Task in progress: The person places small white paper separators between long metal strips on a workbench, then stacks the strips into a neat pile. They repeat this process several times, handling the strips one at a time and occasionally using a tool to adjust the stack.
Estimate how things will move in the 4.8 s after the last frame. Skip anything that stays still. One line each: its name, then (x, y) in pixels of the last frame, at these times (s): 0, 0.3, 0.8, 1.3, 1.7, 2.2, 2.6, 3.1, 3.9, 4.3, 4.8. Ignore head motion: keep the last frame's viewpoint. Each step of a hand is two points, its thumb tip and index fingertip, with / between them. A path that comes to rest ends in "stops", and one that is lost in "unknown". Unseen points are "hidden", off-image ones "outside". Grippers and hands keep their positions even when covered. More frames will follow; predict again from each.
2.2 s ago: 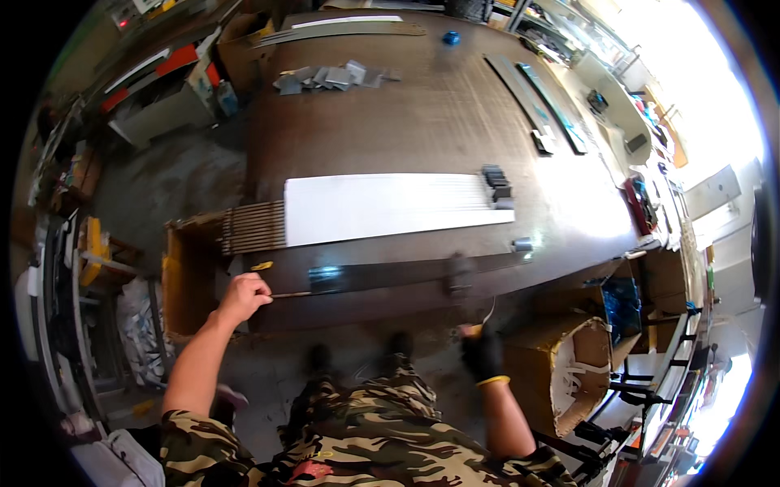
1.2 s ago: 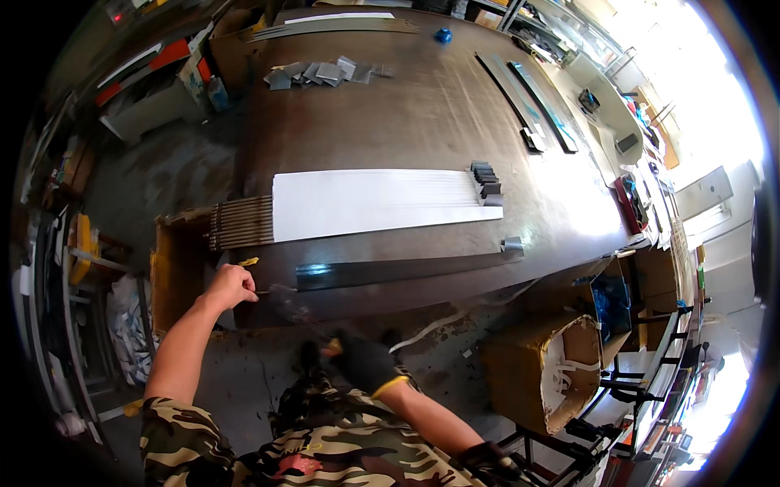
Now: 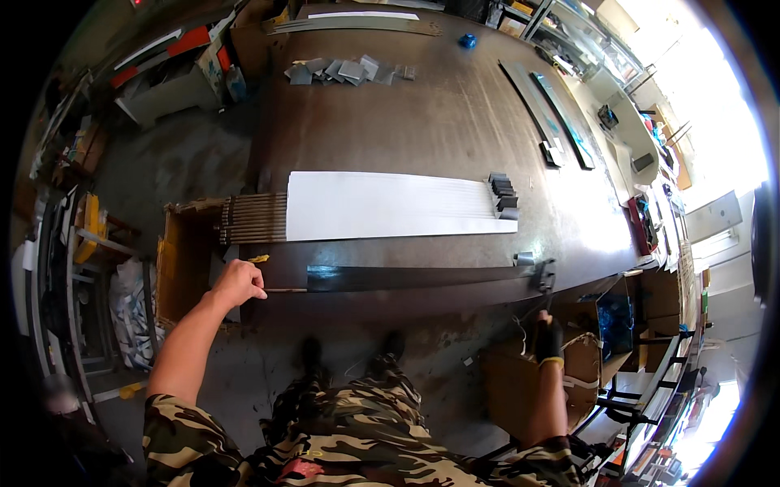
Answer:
dark glossy strip with metal rod: (402, 278) (405, 272) (411, 273) (409, 278) (402, 283) (370, 158) (341, 108) (339, 100) stops
dark glossy strip with metal rod: hidden hidden hidden hidden hidden hidden hidden hidden (380, 239) (403, 279) (403, 280)
yellow-handled corded tool: (546, 293) (314, 315) (560, 276) (572, 258) stops
white backing paper strip: hidden hidden hidden hidden hidden hidden hidden hidden (406, 235) (413, 281) (420, 279)
left hand: (262, 297)/(258, 288) (265, 289)/(262, 286) (258, 290)/(256, 287) (265, 295)/(261, 296) (270, 294)/(266, 293) (220, 180)/(226, 173) (228, 124)/(231, 122) (223, 108)/(225, 98) (230, 240)/(231, 253) (223, 281)/(225, 299) (280, 298)/(278, 293)
right hand: (534, 313)/(532, 325) (353, 350)/(360, 340) (554, 298)/(556, 310) (327, 339)/(335, 295) (391, 305)/(381, 307) (460, 158)/(440, 153) (389, 111)/(381, 111) (173, 298)/(169, 299) (436, 239)/(432, 255) (420, 286)/(423, 301) (349, 296)/(351, 281)

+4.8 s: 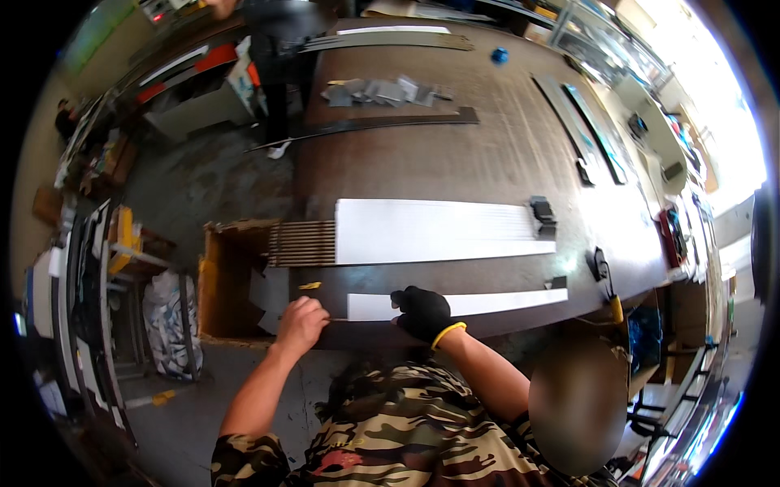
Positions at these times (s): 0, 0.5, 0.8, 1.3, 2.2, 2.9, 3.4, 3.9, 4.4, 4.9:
white backing paper strip: (461, 303) (455, 305) (455, 304) (472, 288) hidden hidden hidden hidden hidden hidden
left hand: (325, 324)/(323, 319) (331, 321)/(328, 322) (331, 321)/(329, 323) (330, 320)/(326, 321) (327, 325)/(327, 321) (301, 401)/(298, 395) (281, 398)/(279, 394) (336, 408)/(336, 409) (292, 381)/(289, 379) (280, 367)/(270, 357)
right hand: (393, 321)/(395, 307) (363, 313)/(366, 313) (357, 315)/(361, 313) (453, 282)/(460, 282) (545, 246)/(547, 248) (526, 265)/(531, 264) (521, 280)/(529, 276) (538, 308)/(547, 303) (595, 303)/(620, 295) (591, 295)/(601, 294)

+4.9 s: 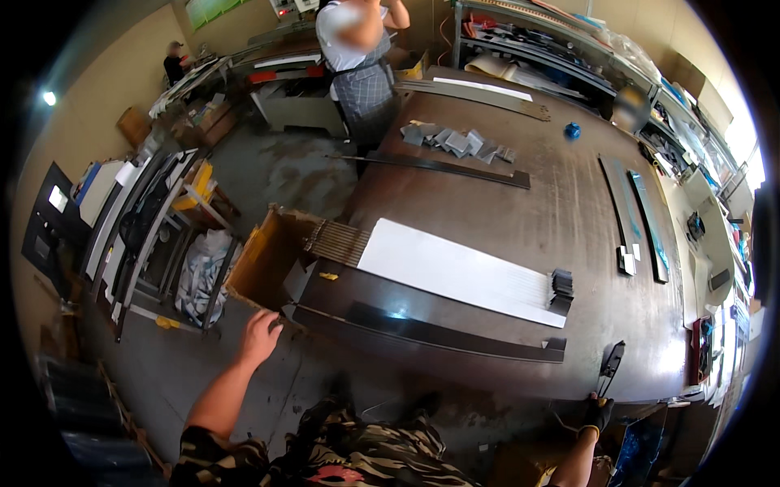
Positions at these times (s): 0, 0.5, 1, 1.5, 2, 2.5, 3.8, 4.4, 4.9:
yellow-handled corded tool: (608, 375) (488, 409) (389, 356) (517, 378) (431, 361) (560, 380) (480, 372) (332, 330) (598, 379)
left hand: (279, 328)/(276, 315) (315, 311)/(317, 302) (313, 306)/(313, 305) (299, 305)/(300, 303) (311, 303)/(311, 302) (304, 303)/(304, 300) (303, 305)/(303, 298) (310, 304)/(311, 296) (297, 301)/(299, 294)
right hand: (595, 395)/(606, 397) (471, 434)/(472, 436) (380, 386)/(395, 391) (509, 405)/(510, 417) (420, 393)/(433, 393) (545, 411)/(549, 418) (478, 403)/(478, 407) (353, 371)/(365, 367) (585, 398)/(592, 404)

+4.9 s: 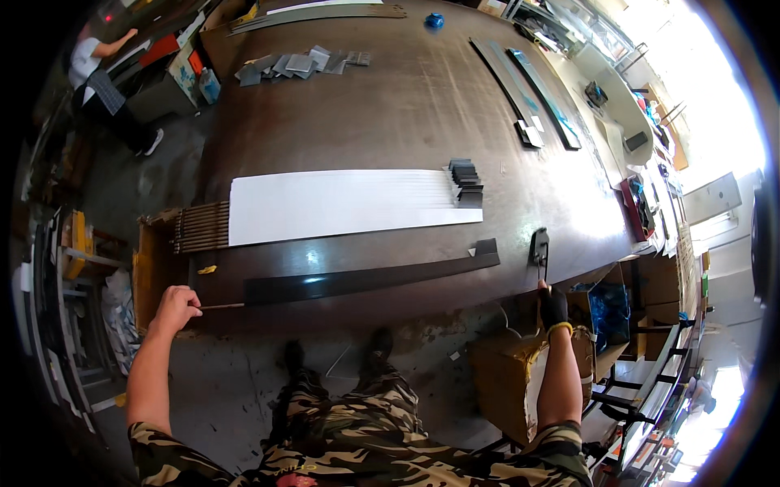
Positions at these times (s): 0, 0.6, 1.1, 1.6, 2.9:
dark glossy strip with metal rod: (363, 279) (364, 280) (357, 283) (343, 197) (283, 112)
left hand: (198, 316)/(195, 308) (200, 307)/(199, 307) (232, 300)/(235, 291) (184, 209)/(192, 197) (196, 250)/(201, 265)
right hand: (534, 283)/(544, 287) (225, 343)/(232, 302) (375, 286)/(394, 292) (431, 195)/(417, 202) (374, 238)/(365, 250)

